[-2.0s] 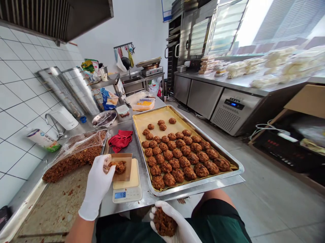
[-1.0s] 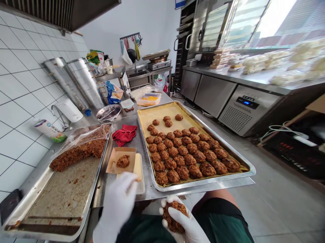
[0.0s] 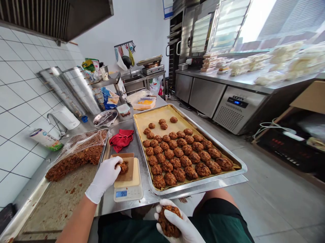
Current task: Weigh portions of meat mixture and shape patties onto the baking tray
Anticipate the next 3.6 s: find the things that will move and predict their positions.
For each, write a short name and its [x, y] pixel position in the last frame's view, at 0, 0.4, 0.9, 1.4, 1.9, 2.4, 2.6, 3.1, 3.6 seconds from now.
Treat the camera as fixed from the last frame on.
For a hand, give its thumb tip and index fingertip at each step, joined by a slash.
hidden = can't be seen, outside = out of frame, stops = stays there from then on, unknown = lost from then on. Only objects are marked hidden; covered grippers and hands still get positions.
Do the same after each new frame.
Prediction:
small meat patty: [122, 167] [121, 168] [121, 168] [123, 167] [120, 167] [116, 172] [118, 178] [120, 183] [117, 191]
lump of meat mixture: [170, 221] [164, 213] [175, 212] [167, 221] [171, 220] stops
left hand: [118, 165]/[123, 163] [150, 199]/[154, 201] [159, 221]/[168, 205] [126, 170]/[127, 161] [124, 161]/[126, 161] [119, 163]/[119, 165] [123, 171]/[121, 166] [120, 174]/[123, 171] [123, 183]/[120, 179]
right hand: [166, 208]/[163, 202] [169, 200]/[161, 193] [164, 208]/[164, 198] [167, 207]/[161, 200] [170, 203]/[164, 199] [171, 202]/[165, 198] [170, 201]/[165, 197] [168, 200]/[164, 197] [168, 199]/[164, 197]

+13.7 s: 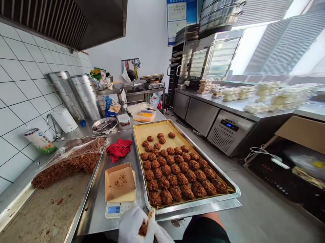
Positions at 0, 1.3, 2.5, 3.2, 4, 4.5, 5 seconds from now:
small meat patty: [144, 229] [112, 198] [120, 179] [123, 177] [127, 209] [145, 153] [143, 148]
lump of meat mixture: hidden [159, 241] hidden [162, 242] [168, 234] outside [161, 226]
left hand: [149, 213]/[146, 231] [124, 190]/[123, 195] [147, 237]/[155, 230] [124, 179]/[126, 172] [139, 199]/[137, 196] [152, 145]/[149, 148] [165, 225]/[169, 214]
right hand: [178, 201]/[172, 186] [156, 228]/[151, 228] [151, 228]/[144, 215] [161, 225]/[155, 223] [174, 221]/[164, 213] [177, 232]/[169, 225] unknown

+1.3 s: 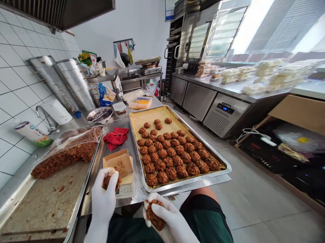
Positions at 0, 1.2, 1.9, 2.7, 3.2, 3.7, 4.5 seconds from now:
small meat patty: [110, 182] [117, 164] [121, 163] [125, 190] [140, 139] [139, 133] [139, 133]
lump of meat mixture: [156, 215] hidden [159, 215] [162, 209] [168, 217] [155, 202] [120, 158]
left hand: [120, 174]/[120, 179] [145, 212]/[152, 206] [122, 164]/[124, 158] [136, 181]/[134, 179] [148, 130]/[145, 133] [161, 201]/[165, 191] [105, 181]/[112, 172]
right hand: [152, 205]/[147, 205] [148, 205]/[141, 195] [158, 202]/[152, 200] [170, 198]/[160, 191] [172, 207]/[165, 201] unknown

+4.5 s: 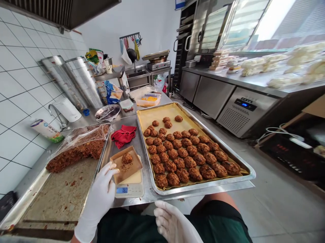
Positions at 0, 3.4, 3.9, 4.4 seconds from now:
large chunk of meat mixture: hidden [67, 157] [69, 161] [77, 167]
left hand: [114, 181]/[121, 172] [72, 140]/[70, 141] [70, 148]/[68, 150] [57, 169]/[58, 168]

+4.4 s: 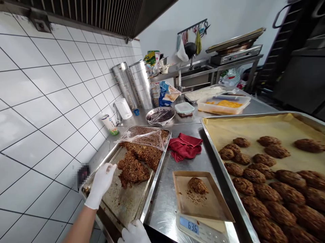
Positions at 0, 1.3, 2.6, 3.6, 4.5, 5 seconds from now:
large chunk of meat mixture: [133, 170] [130, 195] [120, 197] [122, 196] [122, 189] [121, 207]
left hand: [119, 167]/[118, 164] [125, 201]/[122, 180] [113, 219]/[100, 186] [111, 207]/[102, 175] [110, 188]/[95, 176] [125, 207]/[114, 191]
right hand: [120, 239]/outside [120, 234]/[121, 241] [134, 188]/[123, 183] [131, 182]/[124, 174] [143, 175]/[127, 176] [122, 178]/[124, 177]

